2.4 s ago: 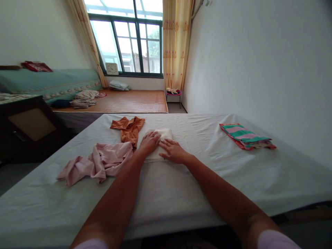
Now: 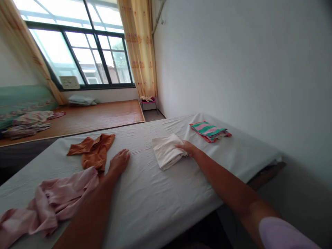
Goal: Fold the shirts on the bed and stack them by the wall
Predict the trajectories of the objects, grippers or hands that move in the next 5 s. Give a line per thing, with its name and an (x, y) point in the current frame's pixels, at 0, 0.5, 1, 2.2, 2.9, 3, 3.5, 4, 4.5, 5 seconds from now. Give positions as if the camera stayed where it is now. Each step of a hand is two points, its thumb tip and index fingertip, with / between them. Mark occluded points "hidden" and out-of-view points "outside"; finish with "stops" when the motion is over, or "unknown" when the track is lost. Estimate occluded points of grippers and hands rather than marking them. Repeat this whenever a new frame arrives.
white folded shirt: (168, 151) (197, 116) (218, 128) (212, 131) stops
orange cartoon-print shirt: (94, 150) (94, 150) (94, 150) (96, 150) (157, 160) (156, 160) (169, 158) (166, 152) (160, 156) (158, 178)
left hand: (129, 154)/(129, 150) (129, 154)/(129, 151) (130, 154)/(129, 150) (100, 161)/(101, 159) (146, 155)/(147, 155) (144, 162)/(144, 157) (124, 147)/(128, 147) (151, 160)/(152, 153) (109, 146)/(115, 146) (127, 159)/(127, 151)
right hand: (175, 145)/(175, 143) (201, 116)/(199, 113) (205, 131)/(203, 127) (177, 149)/(174, 147) (172, 156)/(168, 151) (175, 161)/(170, 156) (187, 138)/(185, 138) (181, 145)/(178, 142) (188, 146)/(180, 145) (161, 159)/(160, 156)

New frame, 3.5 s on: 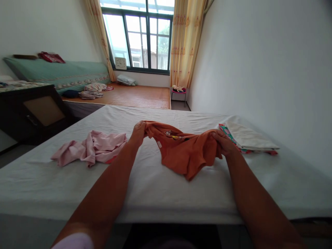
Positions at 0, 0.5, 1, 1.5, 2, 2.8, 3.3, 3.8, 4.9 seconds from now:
orange cartoon-print shirt: (186, 149) (185, 142) (178, 143) (169, 163) (177, 137) (176, 140) (177, 138) (180, 136) (179, 142)
left hand: (148, 124)/(151, 125) (168, 143)/(171, 137) (137, 118)/(142, 119) (148, 136)/(149, 129) (146, 122)/(145, 114) (145, 146)/(152, 147) (154, 135)/(154, 138) (155, 142)/(157, 134) (153, 137)/(159, 136)
right hand: (213, 134)/(211, 134) (203, 140)/(201, 136) (213, 143)/(203, 140) (177, 147)/(177, 144) (198, 117)/(199, 112) (206, 153)/(203, 152) (208, 144)/(206, 141) (210, 141)/(211, 132) (208, 142)/(203, 140)

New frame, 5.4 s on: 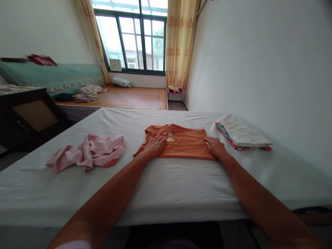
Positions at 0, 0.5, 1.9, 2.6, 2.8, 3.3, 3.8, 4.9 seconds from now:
left hand: (165, 143)/(167, 138) (165, 142)/(168, 139) (154, 128)/(153, 125) (152, 146)/(154, 145) (150, 133)/(151, 133) (148, 132)/(149, 130) (156, 141)/(155, 143) (150, 132)/(152, 130)

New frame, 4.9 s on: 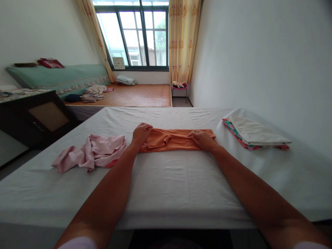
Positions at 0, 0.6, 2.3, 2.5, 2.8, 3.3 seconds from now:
orange cartoon-print shirt: (175, 140) (176, 140) (156, 142) (157, 141) (156, 142) (163, 141)
left hand: (152, 130)/(153, 128) (155, 136)/(158, 135) (150, 128)/(149, 129) (149, 134)/(148, 124) (154, 134)/(158, 127) (158, 137)/(155, 132)
right hand: (192, 138)/(188, 138) (192, 139)/(189, 140) (161, 119)/(162, 120) (174, 117)/(172, 119) (161, 141)/(158, 136) (172, 137)/(172, 132)

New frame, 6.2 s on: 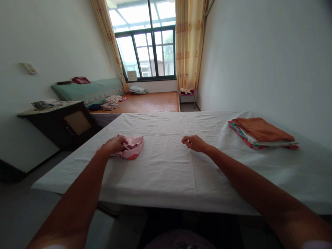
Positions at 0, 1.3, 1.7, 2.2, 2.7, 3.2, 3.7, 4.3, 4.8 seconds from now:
pink shirt: (127, 147) (176, 138) (182, 136) (180, 136) (178, 146) (177, 148) (172, 141) (177, 144) (177, 145)
left hand: (125, 147)/(128, 144) (165, 139)/(166, 135) (157, 129)/(160, 129) (161, 127)/(162, 127) (165, 132)/(167, 131) (166, 135)/(168, 135) (148, 122)/(143, 119) (154, 131)/(155, 128) (153, 132)/(154, 128)
right hand: (187, 143)/(183, 144) (197, 134)/(197, 136) (217, 124)/(217, 122) (198, 139)/(197, 133) (210, 125)/(209, 127) (207, 134)/(208, 133) (188, 110)/(189, 106) (213, 137)/(212, 137) (195, 133)/(198, 127)

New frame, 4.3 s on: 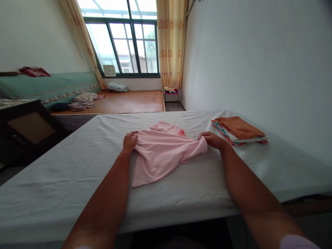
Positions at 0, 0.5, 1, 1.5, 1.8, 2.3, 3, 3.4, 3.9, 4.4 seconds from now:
pink shirt: (163, 149) (164, 150) (167, 146) (169, 147) (171, 149) (171, 151) (170, 149) (169, 139) stops
left hand: (136, 136)/(138, 132) (135, 137)/(136, 133) (136, 136)/(136, 132) (159, 154)/(159, 155) (151, 172)/(156, 166) (142, 177)/(143, 179) (138, 173)/(142, 171) (146, 137)/(144, 134) (144, 151)/(146, 150) (141, 155)/(145, 145)
right hand: (200, 140)/(199, 140) (182, 135)/(185, 129) (189, 121)/(191, 118) (209, 154)/(200, 147) (209, 154)/(204, 154) (210, 158)/(204, 158) (208, 154)/(207, 158) (195, 131)/(196, 132) (199, 141)/(197, 142) (199, 142)/(198, 142)

